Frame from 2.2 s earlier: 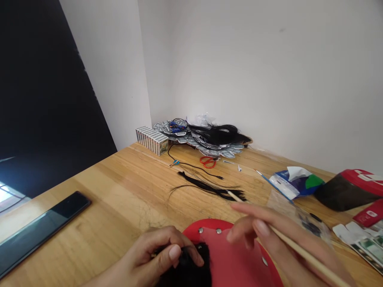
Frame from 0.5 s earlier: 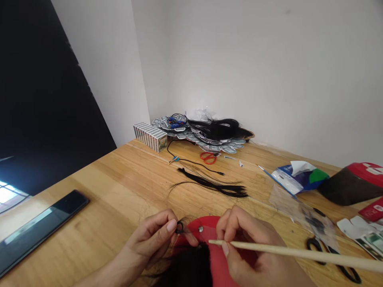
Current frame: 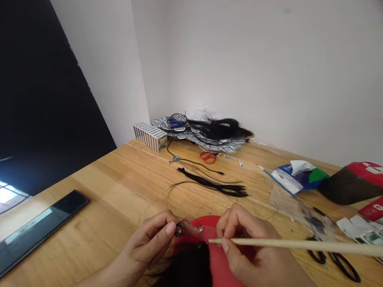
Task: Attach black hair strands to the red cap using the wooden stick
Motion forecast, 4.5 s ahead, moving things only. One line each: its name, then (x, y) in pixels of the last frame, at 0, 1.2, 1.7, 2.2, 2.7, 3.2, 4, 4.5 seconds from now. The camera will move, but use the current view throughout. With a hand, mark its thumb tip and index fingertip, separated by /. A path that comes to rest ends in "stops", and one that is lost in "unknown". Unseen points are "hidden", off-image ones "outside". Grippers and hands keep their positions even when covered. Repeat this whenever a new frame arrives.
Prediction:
wooden stick: (299, 245) (289, 217) (270, 209) (265, 207) (260, 205) (261, 202) (271, 211) (271, 210)
small looped lock of black hair: (178, 230) (177, 226) (195, 240) (186, 234) (184, 240) (180, 247) (180, 248) (178, 240)
left hand: (178, 221)/(182, 240) (177, 218)/(176, 238) (208, 239)/(185, 256) (204, 239)/(190, 252) (190, 260)/(178, 279) (186, 237)/(189, 262) (183, 235)/(171, 259) (180, 226)/(174, 249)
right hand: (227, 236)/(229, 247) (219, 230)/(226, 240) (219, 225)/(228, 235) (220, 224)/(228, 232) (218, 215)/(225, 227) (215, 216)/(223, 224) (219, 232)/(230, 233) (217, 226)/(230, 232)

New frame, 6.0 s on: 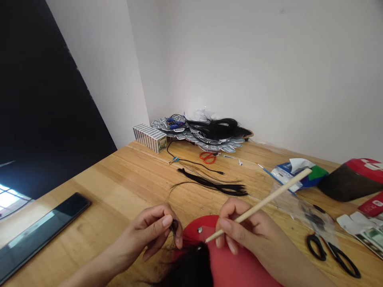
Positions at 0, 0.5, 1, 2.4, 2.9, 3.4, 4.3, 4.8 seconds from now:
wooden stick: (259, 206) (257, 205) (260, 202) (214, 259) (246, 248) (291, 232) hidden hidden
small looped lock of black hair: (174, 227) (177, 231) (176, 218) (151, 210) (169, 202) (173, 211) (176, 217) (176, 217)
left hand: (173, 214)/(170, 236) (177, 219)/(175, 240) (177, 205)/(179, 227) (165, 187)/(165, 201) (170, 193)/(176, 212) (174, 202)/(173, 222) (177, 208)/(172, 229) (177, 209)/(171, 230)
right hand: (214, 214)/(226, 240) (214, 213)/(232, 240) (217, 207)/(233, 231) (195, 268)/(197, 270) unknown

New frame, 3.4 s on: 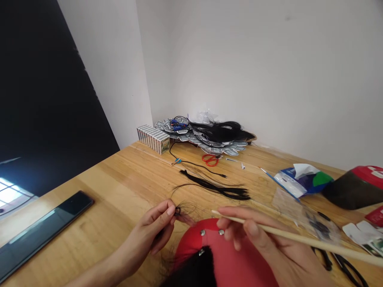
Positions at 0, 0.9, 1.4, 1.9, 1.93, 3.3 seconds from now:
wooden stick: (299, 238) hidden hidden (293, 265) (293, 265) (284, 217)
small looped lock of black hair: (176, 212) (180, 218) (180, 219) (180, 219) (180, 219) (189, 237)
left hand: (178, 203)/(176, 223) (181, 210)/(175, 231) (181, 210)/(174, 232) (180, 211)/(174, 230) (180, 211)/(174, 230) (211, 240)/(192, 256)

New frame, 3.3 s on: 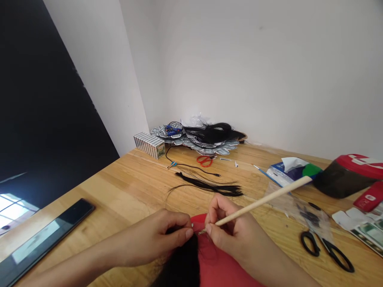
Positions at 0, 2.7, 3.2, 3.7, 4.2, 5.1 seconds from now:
wooden stick: (256, 204) (256, 205) (258, 202) (243, 198) (249, 206) (234, 197)
small looped lock of black hair: (177, 230) hidden hidden (154, 215) (153, 216) (157, 222)
right hand: (208, 227)/(214, 227) (202, 227)/(215, 228) (203, 226)/(216, 226) (202, 214)/(212, 218) (201, 223)/(207, 230) (202, 209)/(216, 221)

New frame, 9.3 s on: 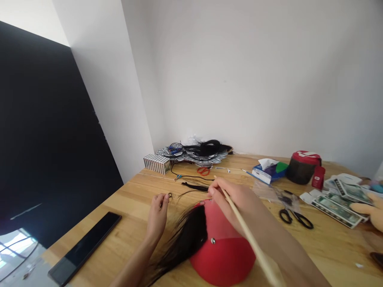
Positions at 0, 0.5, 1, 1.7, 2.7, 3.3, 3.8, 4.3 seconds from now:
wooden stick: (245, 229) (210, 226) (224, 213) (223, 224) (174, 255) (196, 242) (166, 246) hidden
right hand: (211, 191)/(213, 202) (194, 201)/(199, 208) (205, 192)/(209, 199) (203, 199)/(206, 201) (171, 242)/(173, 242) (187, 216)/(187, 217) (165, 257)/(165, 256) unknown

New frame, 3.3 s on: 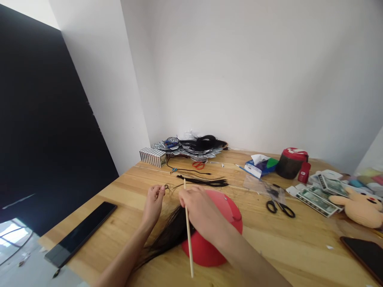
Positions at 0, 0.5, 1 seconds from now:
wooden stick: (188, 227) (160, 231) hidden
right hand: (180, 204)/(180, 206) (158, 240)/(159, 240) unknown

